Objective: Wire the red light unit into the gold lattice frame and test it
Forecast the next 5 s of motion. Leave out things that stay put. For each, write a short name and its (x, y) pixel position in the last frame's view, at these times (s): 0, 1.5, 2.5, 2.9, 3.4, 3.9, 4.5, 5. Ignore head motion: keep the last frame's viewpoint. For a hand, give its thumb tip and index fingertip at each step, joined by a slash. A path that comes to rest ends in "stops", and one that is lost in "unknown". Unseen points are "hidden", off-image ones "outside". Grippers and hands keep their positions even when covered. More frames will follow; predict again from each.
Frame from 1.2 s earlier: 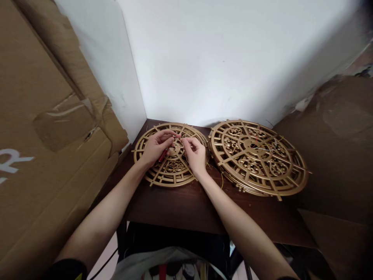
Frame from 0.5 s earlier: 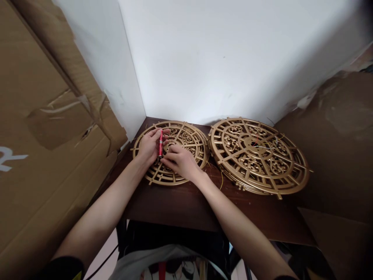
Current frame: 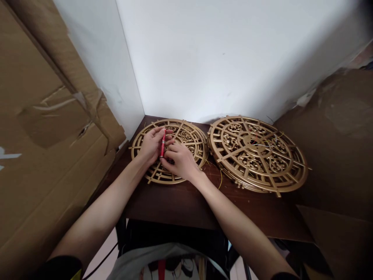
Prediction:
red cylindrical light unit: (163, 146) (161, 144) (161, 144) (161, 145) (163, 146) (169, 158) stops
left hand: (166, 131)/(165, 130) (161, 127)/(157, 128) (159, 128)/(156, 128) (160, 128)/(156, 129) (164, 130)/(160, 130) (179, 141)/(175, 139) (181, 144)/(177, 140) (181, 144)/(175, 137)
right hand: (162, 158)/(166, 163) (163, 158)/(167, 162) (163, 154)/(167, 159) (162, 155)/(166, 159) (178, 139)/(175, 143) (178, 139)/(175, 140) stops

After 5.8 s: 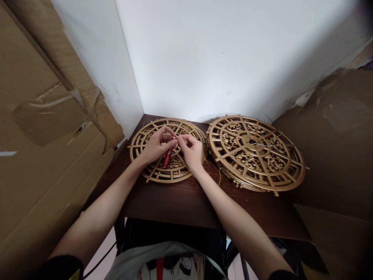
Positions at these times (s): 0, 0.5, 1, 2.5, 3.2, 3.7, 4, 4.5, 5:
red cylindrical light unit: (167, 157) (168, 157) (168, 157) (166, 151) (158, 139) stops
left hand: (180, 143)/(174, 138) (179, 142)/(174, 137) (179, 142)/(174, 137) (173, 134)/(167, 132) (158, 123)/(153, 126) stops
right hand: (179, 138)/(176, 140) (179, 137)/(176, 140) (179, 137)/(177, 140) (178, 137)/(176, 137) (163, 152)/(161, 154) (161, 154)/(162, 156) (162, 152)/(162, 155) (164, 152)/(161, 153) (163, 151)/(165, 153)

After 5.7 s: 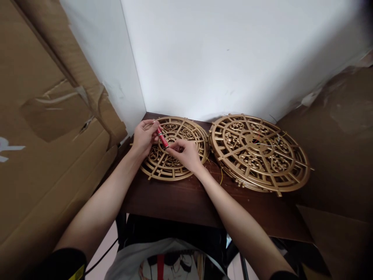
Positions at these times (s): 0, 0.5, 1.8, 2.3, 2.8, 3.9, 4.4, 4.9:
red cylindrical light unit: (162, 138) (162, 138) (162, 138) (162, 138) (162, 138) (162, 138) (159, 138) (164, 147)
left hand: (160, 121)/(153, 123) (160, 122)/(155, 123) (160, 122)/(153, 123) (160, 122)/(153, 123) (160, 122)/(153, 123) (159, 123)/(153, 122) (159, 123)/(156, 124) (170, 131)/(166, 129)
right hand: (166, 149)/(168, 151) (169, 150)/(169, 152) (168, 150)/(168, 151) (166, 150)/(168, 151) (166, 149)/(168, 151) (167, 149)/(168, 151) (174, 138)/(175, 141) (173, 138)/(173, 141)

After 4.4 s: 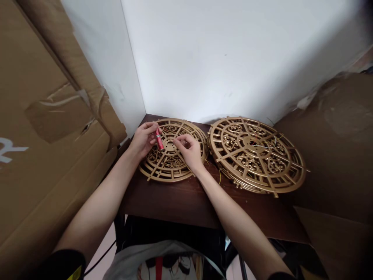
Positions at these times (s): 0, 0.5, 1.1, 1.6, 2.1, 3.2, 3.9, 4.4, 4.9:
red cylindrical light unit: (159, 140) (164, 149) (153, 139) (160, 137) stops
left hand: (159, 125)/(156, 126) (170, 133)/(166, 131) (160, 121)/(158, 123) (168, 137)/(172, 135) (168, 136)/(172, 137) (169, 135)/(172, 129) (168, 135)/(172, 126) stops
right hand: (174, 140)/(174, 142) (173, 140)/(173, 142) (185, 132)/(186, 136) (180, 138)/(185, 133) (176, 146)/(177, 138) (179, 142)/(187, 122) (179, 147)/(170, 149) (189, 140)/(181, 135) (175, 149)/(165, 150)

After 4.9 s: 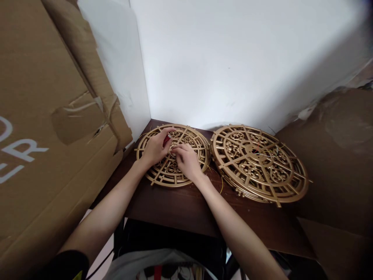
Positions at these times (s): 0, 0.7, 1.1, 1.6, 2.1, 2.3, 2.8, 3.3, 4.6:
red cylindrical light unit: (166, 141) (169, 145) (170, 146) (168, 140) (154, 144) (159, 162) (158, 155) (159, 155) (162, 157)
left hand: (172, 140)/(175, 131) (175, 145)/(180, 133) (176, 147)/(181, 133) (175, 145)/(174, 121) (164, 131)/(163, 121) (178, 158)/(188, 150) (176, 147)/(180, 142) (175, 147)/(177, 141) (181, 144)/(180, 144)
right hand: (178, 154)/(169, 155) (180, 148)/(175, 142) (179, 148)/(176, 145) (187, 143)/(186, 140) (197, 138)/(196, 139) (197, 138)/(194, 139) (195, 139)/(193, 139) (197, 138)/(195, 139) (180, 145)/(178, 147)

